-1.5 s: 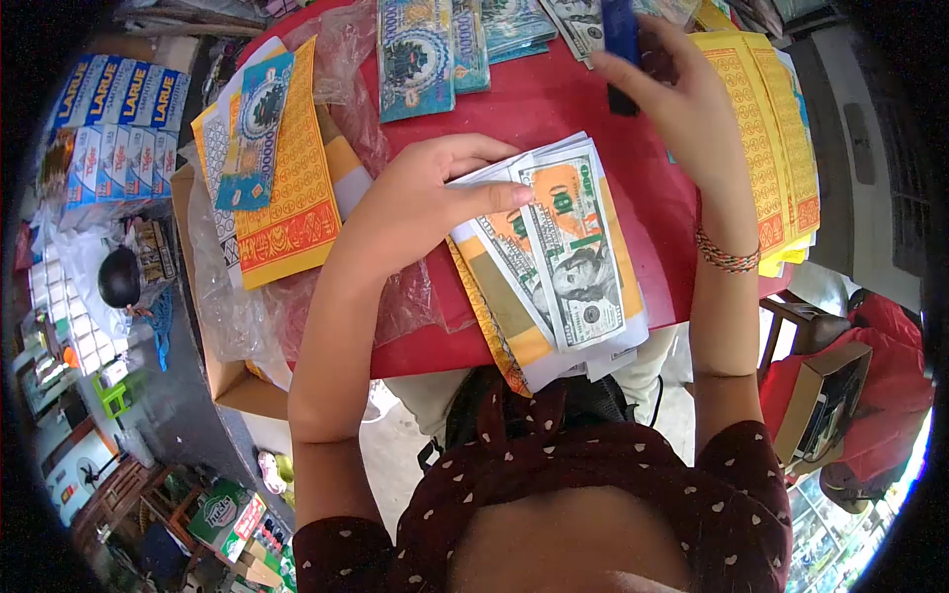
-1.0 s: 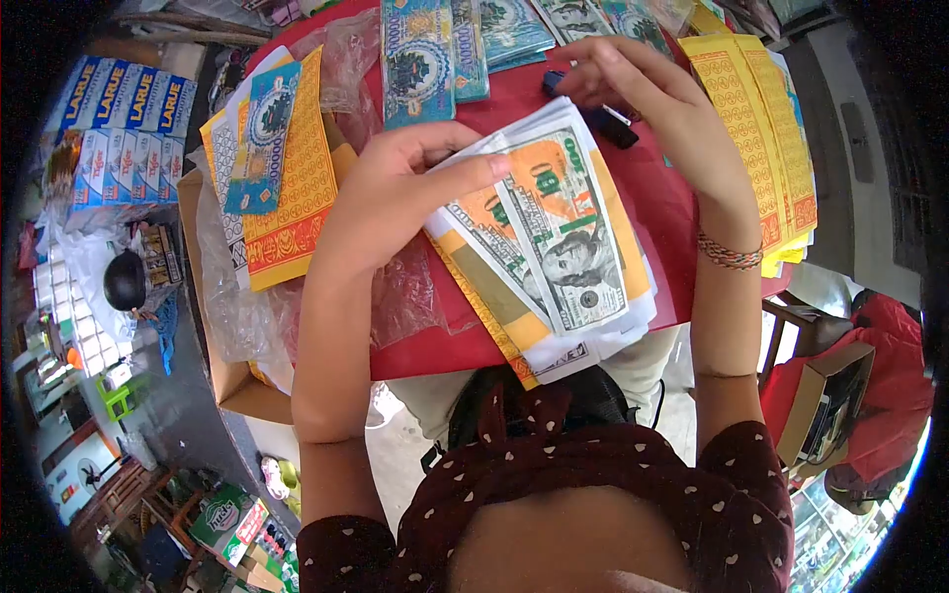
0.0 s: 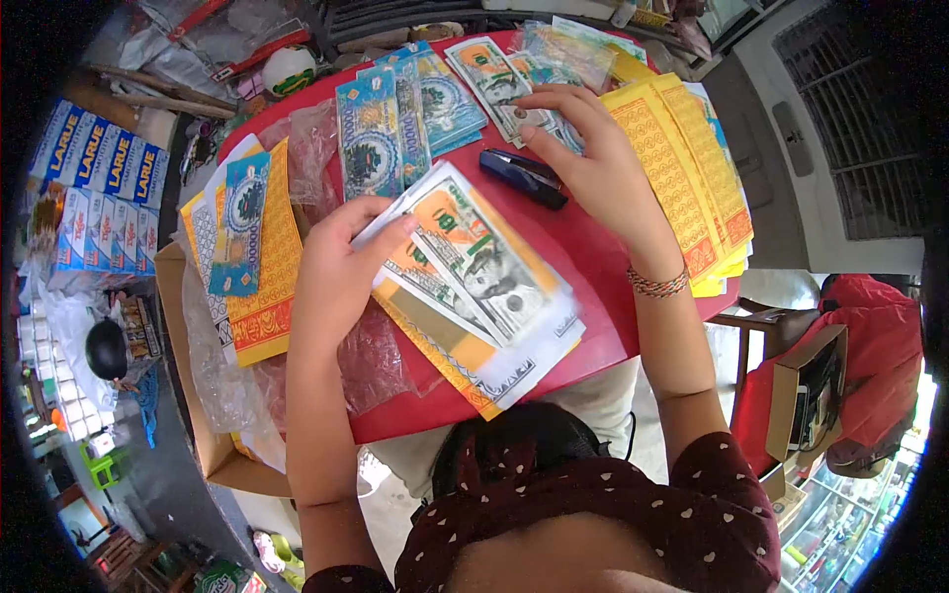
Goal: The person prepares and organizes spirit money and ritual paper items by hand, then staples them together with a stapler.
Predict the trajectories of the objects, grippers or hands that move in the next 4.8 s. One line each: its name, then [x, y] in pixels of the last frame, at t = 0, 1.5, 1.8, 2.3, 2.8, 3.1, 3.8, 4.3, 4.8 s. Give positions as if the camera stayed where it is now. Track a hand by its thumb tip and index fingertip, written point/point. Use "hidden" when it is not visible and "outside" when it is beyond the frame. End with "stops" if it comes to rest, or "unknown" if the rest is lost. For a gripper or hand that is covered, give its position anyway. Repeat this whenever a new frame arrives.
clear plastic packet of gold foil cards: [581, 58] [604, 0] [474, 131] [440, 176] [431, 164] [455, 156] [450, 166] [439, 183] [435, 184]
left hand: [413, 224]/[408, 218] [459, 261]/[456, 229] [452, 222]/[407, 177] [369, 194]/[355, 203] [339, 182]/[339, 156] [363, 188]/[371, 171] [344, 191]/[370, 163] [393, 196]/[375, 182] [381, 193]/[371, 186]
right hand: [527, 133]/[528, 104] outside [510, 101]/[480, 91] [473, 168]/[474, 153] [483, 146]/[476, 136] [494, 143]/[501, 121] [486, 152]/[494, 122] [461, 186]/[473, 157] [466, 186]/[467, 138]

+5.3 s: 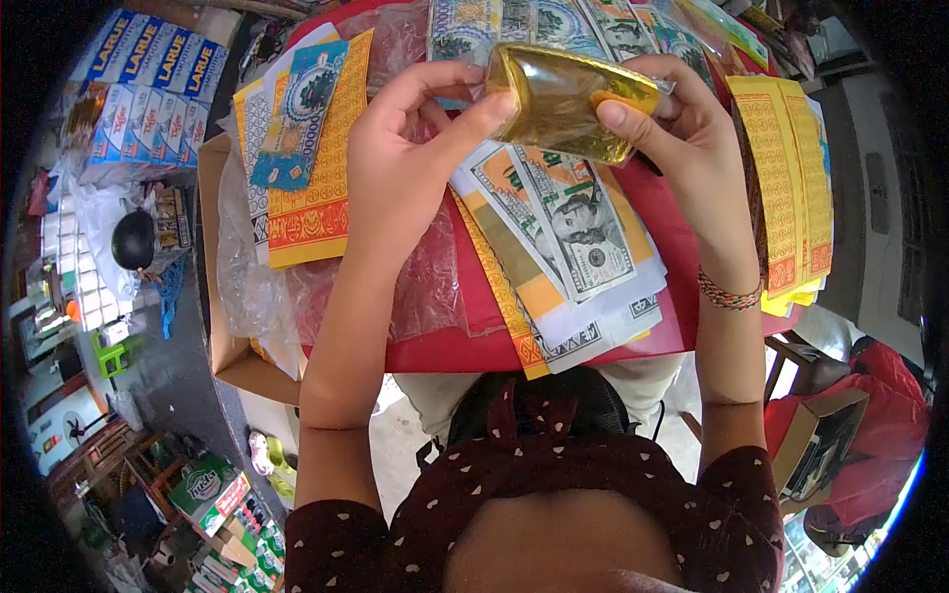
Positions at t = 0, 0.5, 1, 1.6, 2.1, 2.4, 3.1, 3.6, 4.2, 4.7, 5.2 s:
clear plastic packet of gold foil cards: [571, 102] [560, 109] [549, 109] [544, 112] [558, 92] [639, 48] [720, 33] [720, 33] [720, 33] [720, 33] hidden
folded gold foil card with brown backing: hidden hidden hidden hidden [478, 84] [423, 39] [512, 99] [530, 91] [527, 106] [560, 235] [690, 390]
left hand: [508, 103]/[487, 82] [497, 105]/[473, 93] [489, 98]/[470, 89] [485, 100]/[462, 95] [446, 76]/[433, 66] [360, 52]/[353, 53] [460, 76]/[451, 30] [550, 149]/[488, 26] [456, 90]/[471, 27] [568, 202]/[568, 138] [597, 359]/[633, 291]
right hand: [608, 104]/[614, 77] [591, 127]/[597, 90] [590, 129]/[597, 87] [582, 139]/[587, 98] [603, 110]/[606, 58] [707, 69]/[719, 21] [551, 161]/[531, 36] [576, 146]/[567, 57] [622, 85]/[608, 35] [613, 196]/[588, 116] [730, 395]/[725, 384]

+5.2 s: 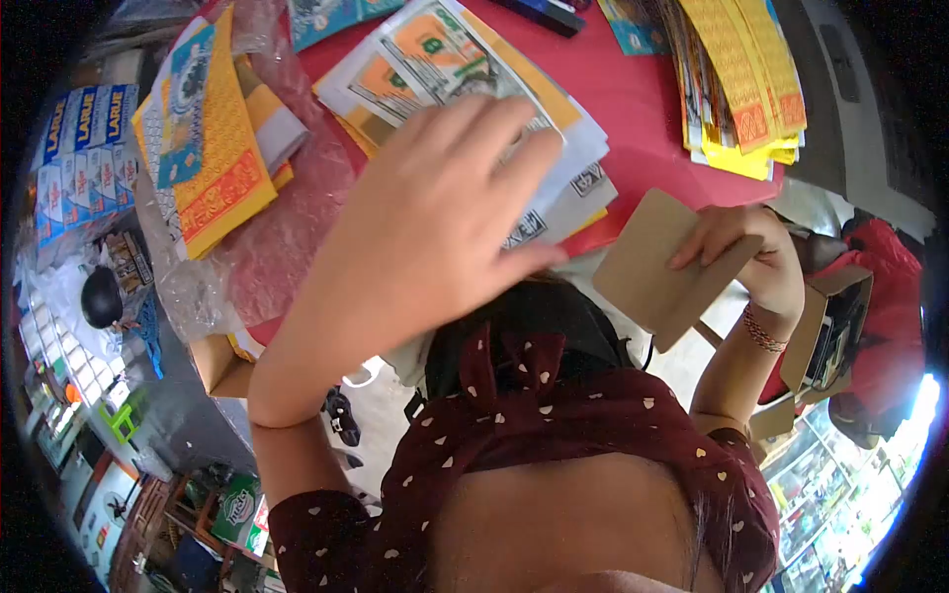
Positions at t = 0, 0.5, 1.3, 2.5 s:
bundle of ritual papers topped with imitation dollar bills: [472, 101] [472, 101] [445, 138] [465, 150]
folded gold foil card with brown backing: [672, 270] [689, 222] [579, 250] [585, 258]
left hand: [538, 248]/[556, 151] [475, 255]/[414, 161] [484, 258]/[457, 193] [470, 290]/[462, 209]
right hand: [725, 268]/[715, 257] [738, 150]/[704, 179] [583, 152]/[583, 196] [612, 260]/[617, 232]

